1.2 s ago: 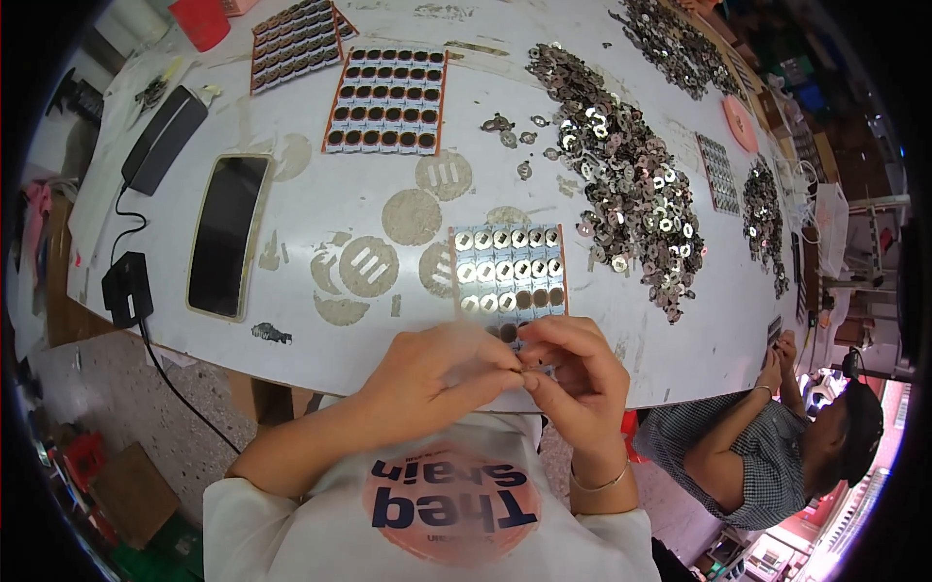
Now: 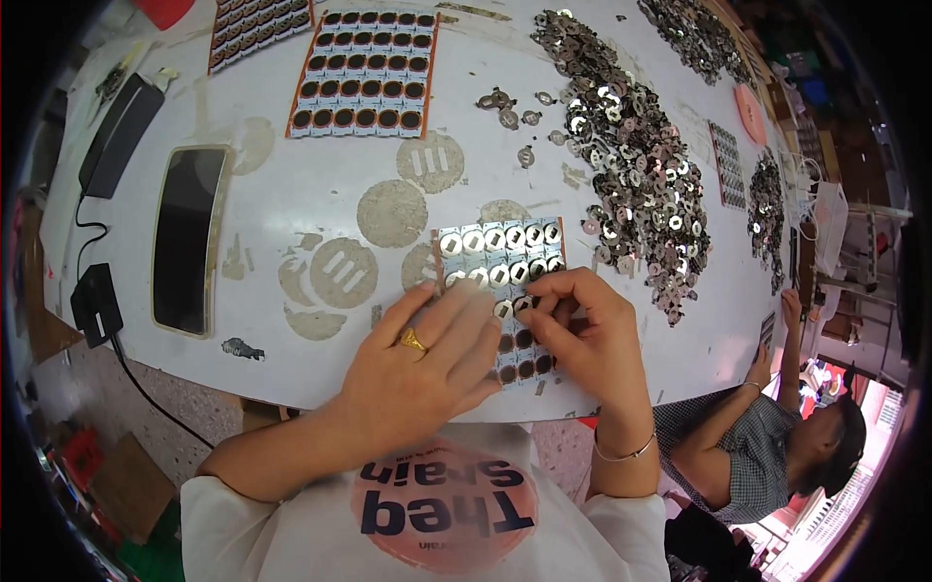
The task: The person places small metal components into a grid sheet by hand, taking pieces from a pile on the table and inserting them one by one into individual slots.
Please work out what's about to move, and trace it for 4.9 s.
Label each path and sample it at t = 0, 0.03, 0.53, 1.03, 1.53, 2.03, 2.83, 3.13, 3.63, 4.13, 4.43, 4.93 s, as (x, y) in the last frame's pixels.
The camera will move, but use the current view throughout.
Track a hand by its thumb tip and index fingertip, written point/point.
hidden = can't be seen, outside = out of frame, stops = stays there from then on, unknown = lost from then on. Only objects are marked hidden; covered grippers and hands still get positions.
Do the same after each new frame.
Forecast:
small metal plate: hidden hidden (598, 261) (609, 255) (526, 311) (524, 313) (532, 307) stops
small metal plate: hidden hidden hidden hidden hidden hidden hidden hidden hidden hidden (504, 344) (448, 352)
left hand: (484, 386)/(488, 331) (485, 385)/(488, 330) (478, 380)/(497, 329) (478, 382)/(491, 330) (484, 383)/(500, 328) (485, 383)/(497, 332) (490, 370)/(523, 321) (488, 369)/(518, 322) (487, 371)/(517, 323) (503, 371)/(523, 306) (473, 390)/(472, 292) (468, 396)/(477, 295)
right hand: (529, 317)/(530, 301) (529, 317)/(533, 300) (593, 290)/(596, 267) (615, 272)/(612, 247) (540, 315)/(534, 298) (533, 325)/(535, 309) (558, 308)/(553, 295) (550, 316)/(550, 304) (545, 325)/(557, 313) (584, 279)/(582, 244) (530, 354)/(517, 333) (470, 357)/(461, 345)

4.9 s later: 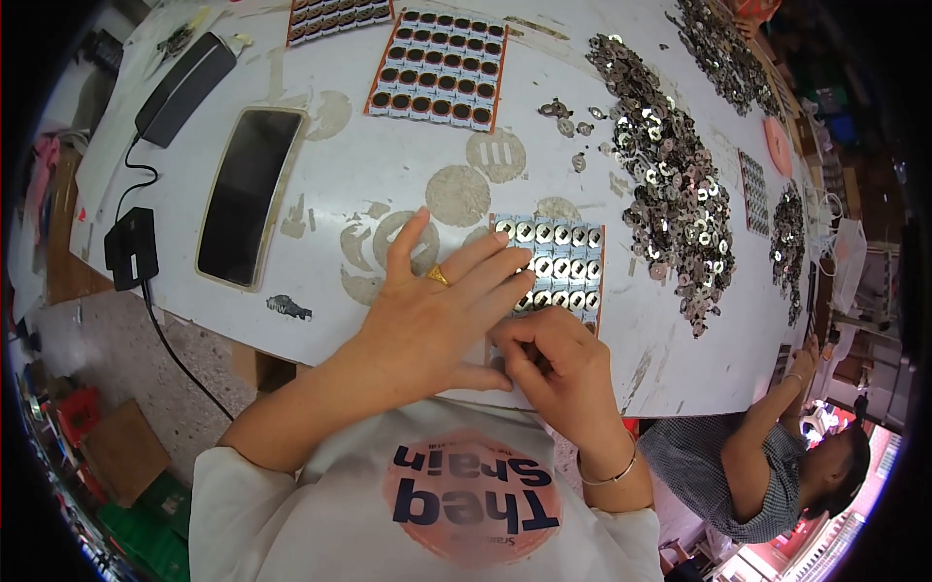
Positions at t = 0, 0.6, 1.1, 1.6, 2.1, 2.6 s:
small metal plate: hidden hidden (636, 271) (622, 273) (594, 290) (576, 265)
left hand: (502, 383)/(523, 283) (498, 383)/(518, 285) (507, 385)/(526, 282) (510, 381)/(523, 285) (570, 302)/(573, 280) (559, 277)/(562, 249)
right hand: (509, 344)/(503, 330) (501, 348)/(509, 338) (644, 283)/(649, 264) (623, 283)/(629, 262) (602, 300)/(597, 272) (583, 276)/(580, 241)

